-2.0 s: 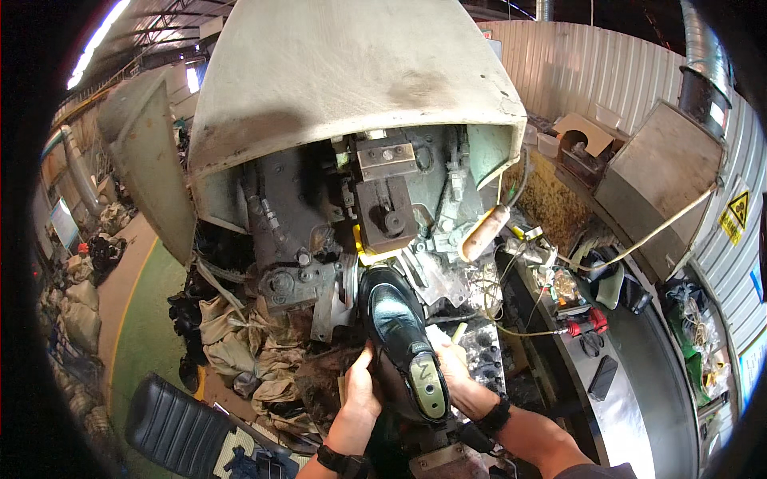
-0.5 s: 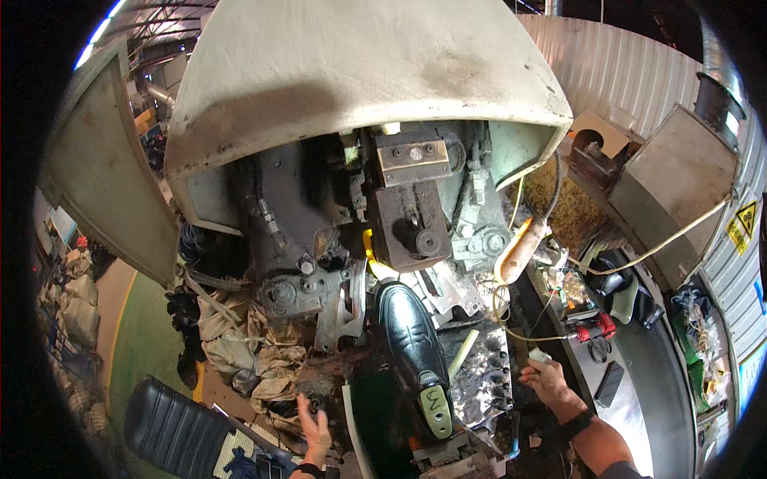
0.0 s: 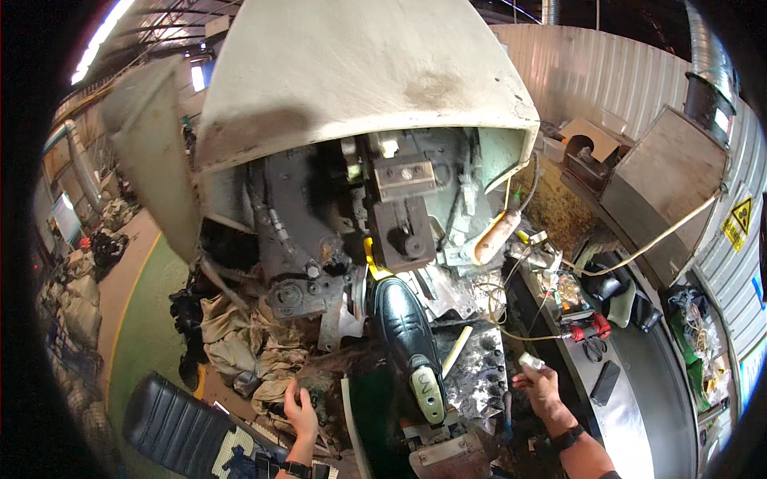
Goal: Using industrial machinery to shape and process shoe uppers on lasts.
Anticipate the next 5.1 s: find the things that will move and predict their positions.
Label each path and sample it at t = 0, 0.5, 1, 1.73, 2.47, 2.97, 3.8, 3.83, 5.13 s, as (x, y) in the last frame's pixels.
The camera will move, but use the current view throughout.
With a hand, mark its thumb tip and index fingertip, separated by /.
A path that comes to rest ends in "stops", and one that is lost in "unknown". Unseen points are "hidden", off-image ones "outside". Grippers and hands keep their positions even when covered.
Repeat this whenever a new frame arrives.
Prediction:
left hand: (306, 391)/(298, 381) (438, 378)/(389, 349) (422, 379)/(384, 346) (423, 380)/(383, 348) (421, 380)/(381, 347) (429, 379)/(386, 346) (387, 393)/(378, 381) (385, 393)/(375, 380) (563, 436)/(560, 426)
right hand: (524, 364)/(520, 365) (470, 374)/(478, 381) (466, 369)/(476, 373) (467, 370)/(471, 372) (469, 368)/(476, 375) (475, 367)/(479, 374) (419, 395)/(443, 361) (421, 393)/(442, 361) outside

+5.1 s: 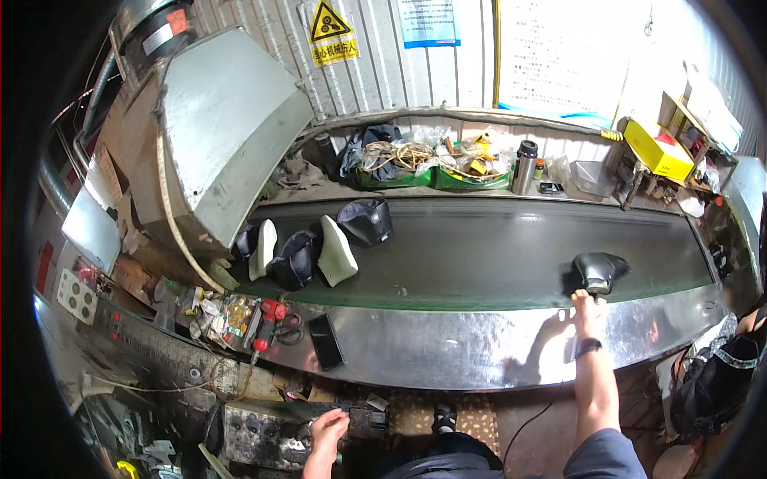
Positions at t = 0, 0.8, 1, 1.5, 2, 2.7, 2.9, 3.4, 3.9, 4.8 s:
black leather shoe on green last: (598, 271) (623, 258) (623, 258) (623, 258) hidden hidden hidden hidden hidden hidden
black leather shoe upper: (366, 222) (378, 220) (386, 221) (497, 323) (524, 320) (517, 328) (515, 325) (424, 341) (428, 365) (292, 441)
pale green shoe last: (336, 253) (336, 253) (336, 253) (352, 262) (377, 275) (406, 333) (429, 342) (435, 382) (439, 401) outside
left hand: (347, 419)/(341, 410) (382, 241)/(371, 213) (417, 240)/(410, 236) (366, 272)/(334, 254) (370, 309)/(377, 282) (414, 340)/(400, 310) (444, 338)/(424, 326) (407, 296)/(405, 304) (428, 336)/(401, 322) (243, 410)/(238, 409)
right hand: (581, 292)/(584, 291) (527, 370)/(527, 371) (506, 353)/(501, 355) (505, 338)/(527, 334) (486, 358)/(488, 343) (481, 356)/(495, 342) (521, 338)/(531, 332) (425, 402)/(441, 376) (435, 422)/(452, 382) (311, 422)/(314, 403)

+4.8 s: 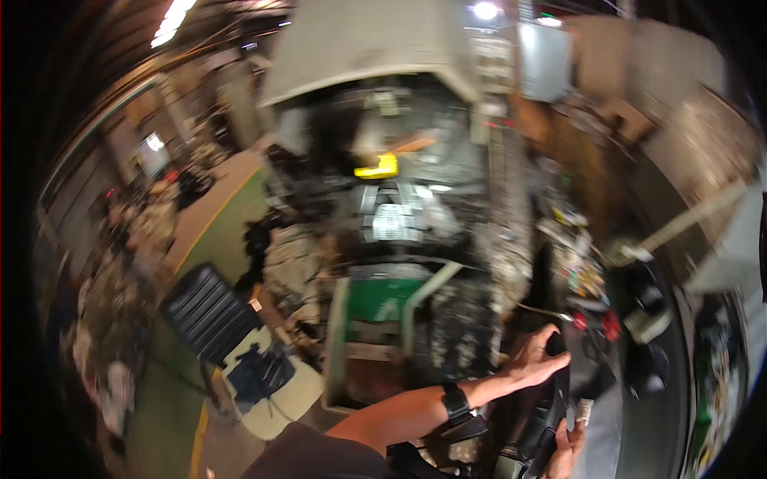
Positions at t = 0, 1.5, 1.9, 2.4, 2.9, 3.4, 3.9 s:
black leather shoe upper: (542, 407) (397, 237) stops
pale green shoe last: (509, 467) (388, 278) stops
left hand: (569, 354)/(559, 340) (381, 260)/(392, 262) (379, 259)/(391, 261) (328, 359)/(332, 361) (327, 297)/(331, 288) (414, 387)/(434, 370) (480, 455)/(504, 444)
right hand: (564, 423)/(570, 413) (427, 258)/(429, 255) (424, 259)/(422, 256) (513, 293)/(501, 295) (455, 303)/(446, 304) (408, 408)/(411, 392) (461, 476)/(460, 460)

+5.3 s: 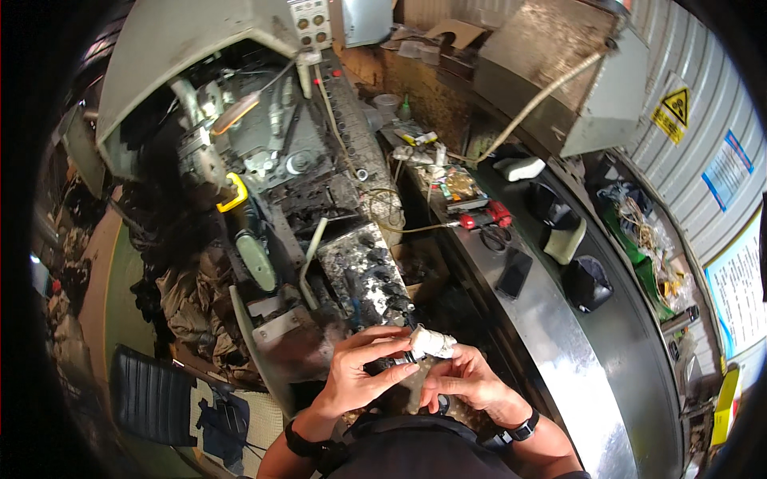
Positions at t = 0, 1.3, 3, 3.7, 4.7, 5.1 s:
black leather shoe upper: (243, 226) (244, 233) (680, 394) (680, 394) (680, 394) hidden
black leather shoe upper: (586, 283) (586, 283) (586, 283) (602, 386) (601, 379) (561, 357)
pale green shoe last: (564, 242) (564, 242) (564, 242) (574, 265) (576, 338) (538, 394)
left hand: (411, 366)/(410, 340) (240, 325)/(245, 318) (466, 335)/(461, 330) (577, 296)/(565, 265) (567, 378)/(561, 379) (576, 320)/(568, 321)
right hand: (430, 386)/(415, 366) (268, 278)/(293, 240) (597, 355)/(598, 357) (585, 427)/(584, 426) (602, 422)/(597, 416) (523, 401)/(546, 391)

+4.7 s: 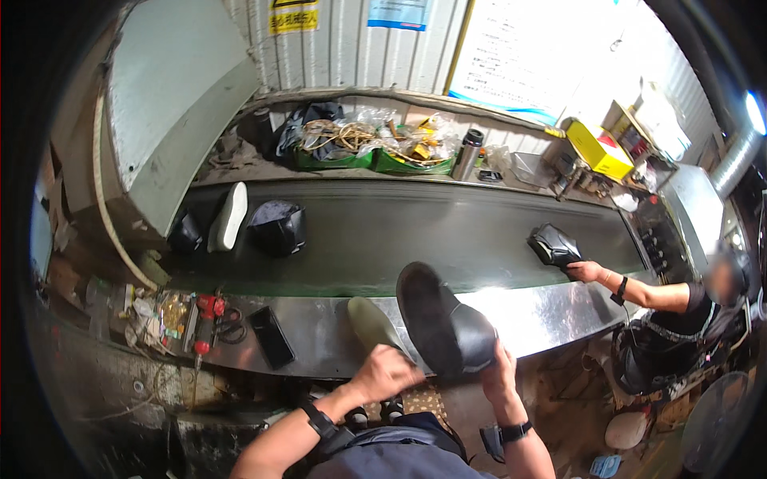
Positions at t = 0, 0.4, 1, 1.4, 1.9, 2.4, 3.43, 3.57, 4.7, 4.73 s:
black leather shoe upper: (443, 323) (388, 337) (401, 360) (390, 355) (301, 446) hidden hidden hidden hidden hidden
pale green shoe last: (375, 329) (410, 386) (419, 394) (425, 398) outside hidden hidden hidden hidden hidden
left hand: (409, 370)/(408, 371) (363, 297)/(360, 304) (391, 326)/(363, 322) (375, 323)/(359, 329) (247, 392)/(242, 392) unknown
right hand: (493, 343)/(483, 339) (407, 410)/(410, 391) (420, 418)/(428, 380) (423, 417)/(424, 376) (334, 397)/(333, 384) outside outside outside (252, 426)/(251, 406) (264, 426)/(261, 408)

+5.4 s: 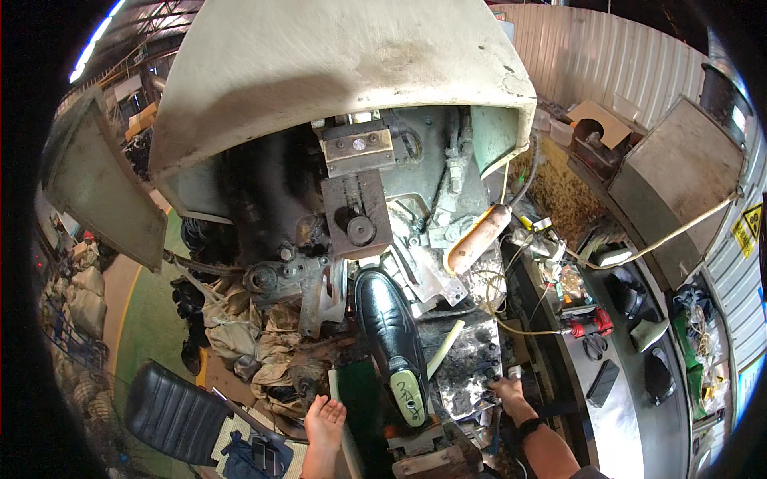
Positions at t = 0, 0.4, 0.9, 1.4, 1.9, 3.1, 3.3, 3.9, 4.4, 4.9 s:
black leather shoe upper: (659, 376) (659, 376) (659, 376) (659, 376) (659, 376) (659, 376) (659, 376) (659, 376) (659, 376) (662, 417)
left hand: (316, 395)/(326, 398) (297, 422)/(306, 425) (323, 403)/(330, 401) (367, 341)/(389, 337) (366, 340)/(386, 340) (360, 340)/(383, 339) (310, 392)/(322, 393) (387, 407)/(401, 430) (574, 455)/(590, 437) (592, 422)/(602, 417)
right hand: (494, 383)/(510, 373) (478, 361)/(496, 348) (464, 330)/(471, 327) (423, 331)/(425, 329) (422, 332)/(419, 330) (432, 331)/(428, 331) (482, 351)/(480, 352) (573, 428)/(572, 420) (643, 432)/(632, 430) (665, 433)/(663, 435)

